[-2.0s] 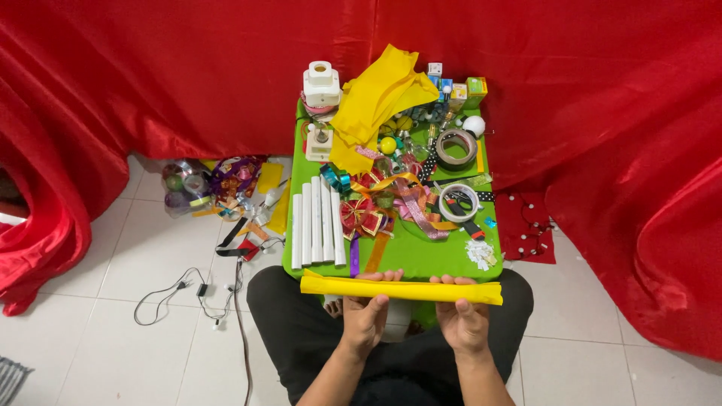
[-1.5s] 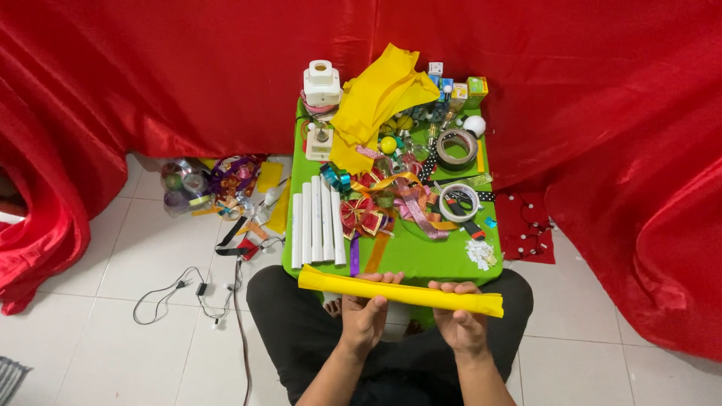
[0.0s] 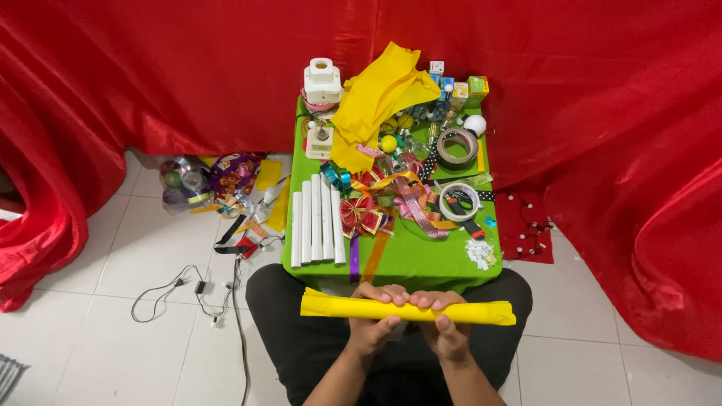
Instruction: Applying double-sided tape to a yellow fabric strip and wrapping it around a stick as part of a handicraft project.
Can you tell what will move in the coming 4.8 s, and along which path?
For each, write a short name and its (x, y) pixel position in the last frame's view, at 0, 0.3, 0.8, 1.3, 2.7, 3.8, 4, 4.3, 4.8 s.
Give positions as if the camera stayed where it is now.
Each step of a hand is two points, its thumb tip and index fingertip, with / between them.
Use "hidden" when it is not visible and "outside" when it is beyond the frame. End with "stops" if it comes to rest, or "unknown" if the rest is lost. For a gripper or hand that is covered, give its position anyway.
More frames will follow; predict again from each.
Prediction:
stick wrapped in yellow fabric: (408, 310) (407, 315) (391, 292) (397, 282) (408, 257) (398, 252) stops
left hand: (400, 321)/(385, 302) (398, 325)/(381, 307) (385, 303)/(375, 282) (390, 290)/(380, 267) (401, 248)/(402, 233) (395, 245)/(390, 229) stops
right hand: (440, 320)/(436, 309) (441, 323)/(437, 316) (419, 300)/(420, 281) (421, 295)/(424, 275) (419, 281)/(424, 260) (398, 270)/(404, 255) stops

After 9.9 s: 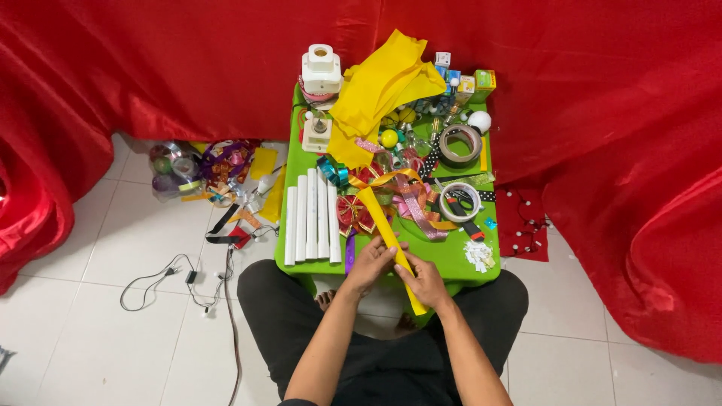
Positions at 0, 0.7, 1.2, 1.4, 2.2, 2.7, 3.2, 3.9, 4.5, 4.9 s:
stick wrapped in yellow fabric: (395, 250) (395, 251) (396, 251) (396, 251) (401, 249) (402, 249) (402, 248) (408, 237) (387, 235) (380, 241)
left hand: (395, 250)/(397, 232) (401, 256)/(400, 234) (397, 257)/(398, 230) (391, 248)/(397, 233) (404, 251)/(409, 240) (397, 250)/(408, 239) (405, 255)/(411, 242) (407, 249)/(404, 246) (341, 268)/(344, 262) (333, 277)/(338, 276)
right hand: (398, 268)/(394, 254) (401, 269)/(395, 255) (399, 267)/(395, 254) (398, 268)/(393, 254) (406, 264)/(398, 250) (405, 266)/(397, 252) (408, 266)/(399, 253) (407, 258)/(414, 245) (410, 262)/(412, 244) (397, 253)/(397, 238)

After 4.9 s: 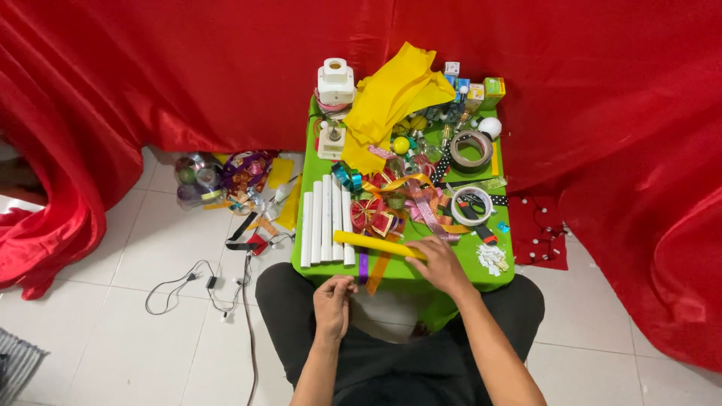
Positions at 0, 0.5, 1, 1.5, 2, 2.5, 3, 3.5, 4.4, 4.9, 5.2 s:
stick wrapped in yellow fabric: (390, 247) (398, 242) (398, 242) (398, 242) (398, 242) (399, 242) (395, 230) (395, 281) (393, 308) (410, 297) (403, 289)
left hand: (345, 282)/(349, 281) (395, 289)/(404, 286) (422, 284)/(429, 296) (427, 285)/(439, 284) (392, 288)/(403, 289) (392, 292)/(402, 291) (389, 292)/(397, 288) (397, 285)/(404, 267) (404, 320)/(404, 304) (410, 308)/(421, 294) (404, 295)/(412, 281)
right hand: (408, 260)/(408, 244) (411, 294)/(411, 279) (429, 294)/(430, 284) (443, 282)/(444, 276) (495, 252)/(501, 252) (445, 256)/(451, 244) (418, 258)/(421, 242) (413, 306)/(405, 294) (429, 285)/(418, 273) (425, 286)/(416, 270) (427, 278)/(427, 252)

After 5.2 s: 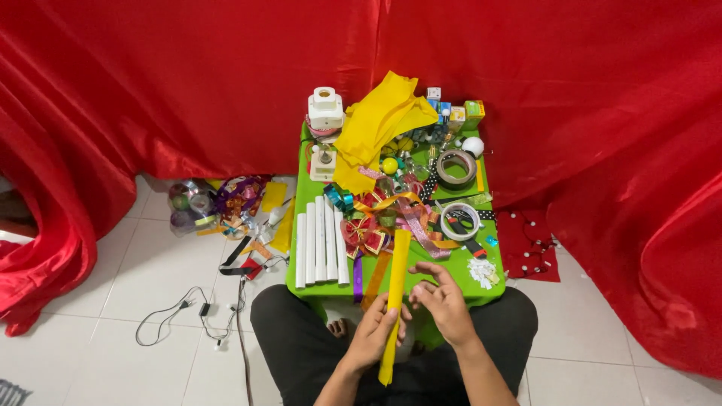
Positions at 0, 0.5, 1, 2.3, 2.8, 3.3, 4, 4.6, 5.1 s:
stick wrapped in yellow fabric: (395, 304) (393, 299) (359, 300) (394, 307) (392, 305) (388, 305) (393, 309) stops
left hand: (396, 310)/(403, 296) (397, 313)/(395, 292) (364, 308)/(364, 290) (395, 324)/(398, 304) (394, 320)/(392, 297) (390, 320)/(385, 298) (396, 322)/(395, 300) stops
right hand: (417, 292)/(416, 266) (412, 290)/(411, 284) (486, 266)/(484, 258) (385, 300)/(396, 268) (391, 302)/(404, 268) (395, 295)/(406, 277) (404, 294)/(423, 261) (406, 295)/(417, 288) (412, 295)/(416, 290)

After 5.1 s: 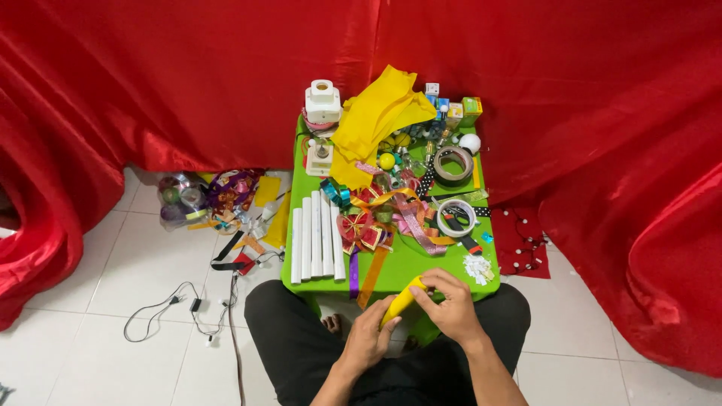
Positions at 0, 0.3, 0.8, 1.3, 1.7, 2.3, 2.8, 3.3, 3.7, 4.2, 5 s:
stick wrapped in yellow fabric: (396, 308) (396, 314) (399, 311) (389, 297) (360, 271) (394, 254) (420, 260) (401, 257) stops
left hand: (397, 322)/(397, 299) (397, 326)/(399, 303) (401, 323)/(404, 301) (396, 306)/(400, 284) (376, 275)/(380, 264) (411, 258)/(414, 253) (424, 273)/(441, 261) (389, 245)/(373, 228) (386, 244)/(380, 225) (391, 241)/(390, 231) (390, 241)/(381, 225)
right hand: (414, 291)/(418, 286) (418, 295)/(419, 297) (418, 294)/(429, 292) (429, 291)/(434, 291) (419, 279)/(413, 271) (466, 276)/(457, 267) (427, 295)/(422, 275) (417, 282)/(407, 270) (416, 281)/(408, 271) (420, 275)/(408, 267) (412, 275)/(407, 259)

